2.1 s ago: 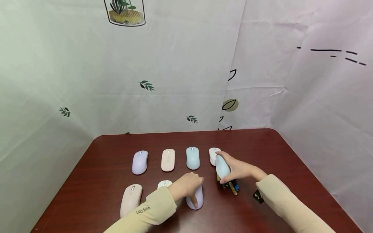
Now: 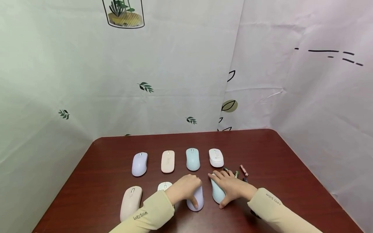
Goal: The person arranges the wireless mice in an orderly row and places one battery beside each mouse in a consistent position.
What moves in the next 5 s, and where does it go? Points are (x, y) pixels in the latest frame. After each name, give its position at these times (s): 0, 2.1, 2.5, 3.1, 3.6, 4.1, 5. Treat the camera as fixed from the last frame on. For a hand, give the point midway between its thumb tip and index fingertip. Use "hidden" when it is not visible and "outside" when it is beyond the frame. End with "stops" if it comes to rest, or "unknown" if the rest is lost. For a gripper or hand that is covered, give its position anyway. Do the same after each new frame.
pink-red battery: (244, 170) hidden hidden (243, 178) stops
left hand: (196, 202) (195, 200) (195, 200) (196, 200) (199, 198) (216, 176) (231, 170)
right hand: (213, 193) (267, 178) (249, 180) (239, 181) (257, 170) (257, 181) (262, 162)

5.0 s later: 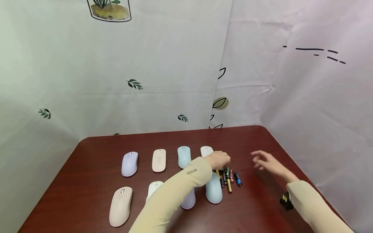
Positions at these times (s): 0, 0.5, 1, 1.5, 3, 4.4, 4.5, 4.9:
black battery: hidden hidden hidden (227, 160) (165, 150) (117, 165) (115, 165) (108, 173)
left hand: (222, 168) (223, 169) (225, 169) (225, 164) (165, 152) (114, 168) (112, 169) (105, 177)
right hand: (253, 159) (265, 149) (251, 164) (251, 162) (231, 155) (156, 169) (147, 167) (123, 164)

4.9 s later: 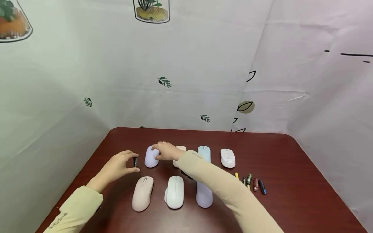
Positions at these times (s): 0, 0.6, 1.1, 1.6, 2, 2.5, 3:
black battery: (136, 162) (136, 167) (142, 151) (145, 152) (145, 153) (144, 152) hidden
left hand: (134, 165) (135, 170) (140, 154) stops

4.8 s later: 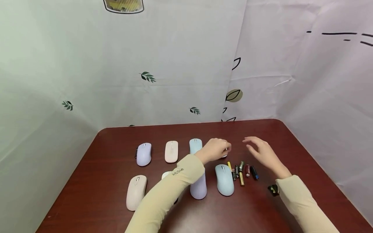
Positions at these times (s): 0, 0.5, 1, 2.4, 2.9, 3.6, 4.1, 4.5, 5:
yellow battery: (230, 166) (230, 166) (230, 167) (226, 155) (213, 148) (195, 143) (184, 147) (169, 150) (159, 152)
left hand: (226, 151) (231, 162) (229, 165) (225, 154) (216, 146) (196, 146) (184, 150) (170, 153) (159, 154)
right hand: (245, 144) (255, 146) (252, 149) (245, 151) (242, 151) (235, 151) (220, 152) (197, 158) (170, 156)

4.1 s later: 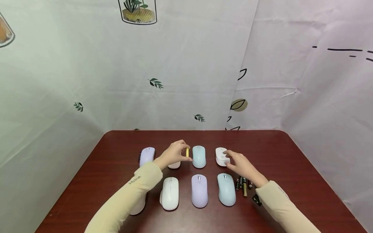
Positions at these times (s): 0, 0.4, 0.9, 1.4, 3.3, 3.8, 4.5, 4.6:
yellow battery: (188, 153) (173, 155) (163, 156) (159, 155) hidden hidden hidden hidden
left hand: (188, 156) (174, 158) (163, 158) (158, 158) (166, 154) (166, 157) (166, 155) (166, 154)
right hand: (223, 159) (201, 164) (174, 161) (170, 155) (171, 158) (170, 157) (171, 152) (175, 150)

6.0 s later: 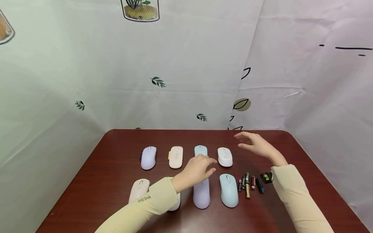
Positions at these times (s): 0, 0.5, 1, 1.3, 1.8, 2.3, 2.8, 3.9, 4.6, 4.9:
black and silver battery: (240, 185) (240, 185) (240, 185) hidden hidden hidden hidden (204, 170) (180, 171) (179, 170)
left hand: (214, 167) (228, 178) (243, 180) (242, 186) (245, 190) unknown
right hand: (235, 142) (246, 151) (252, 157) (253, 158) (253, 159) (250, 160) (247, 159) (224, 165) (202, 158) (197, 155)

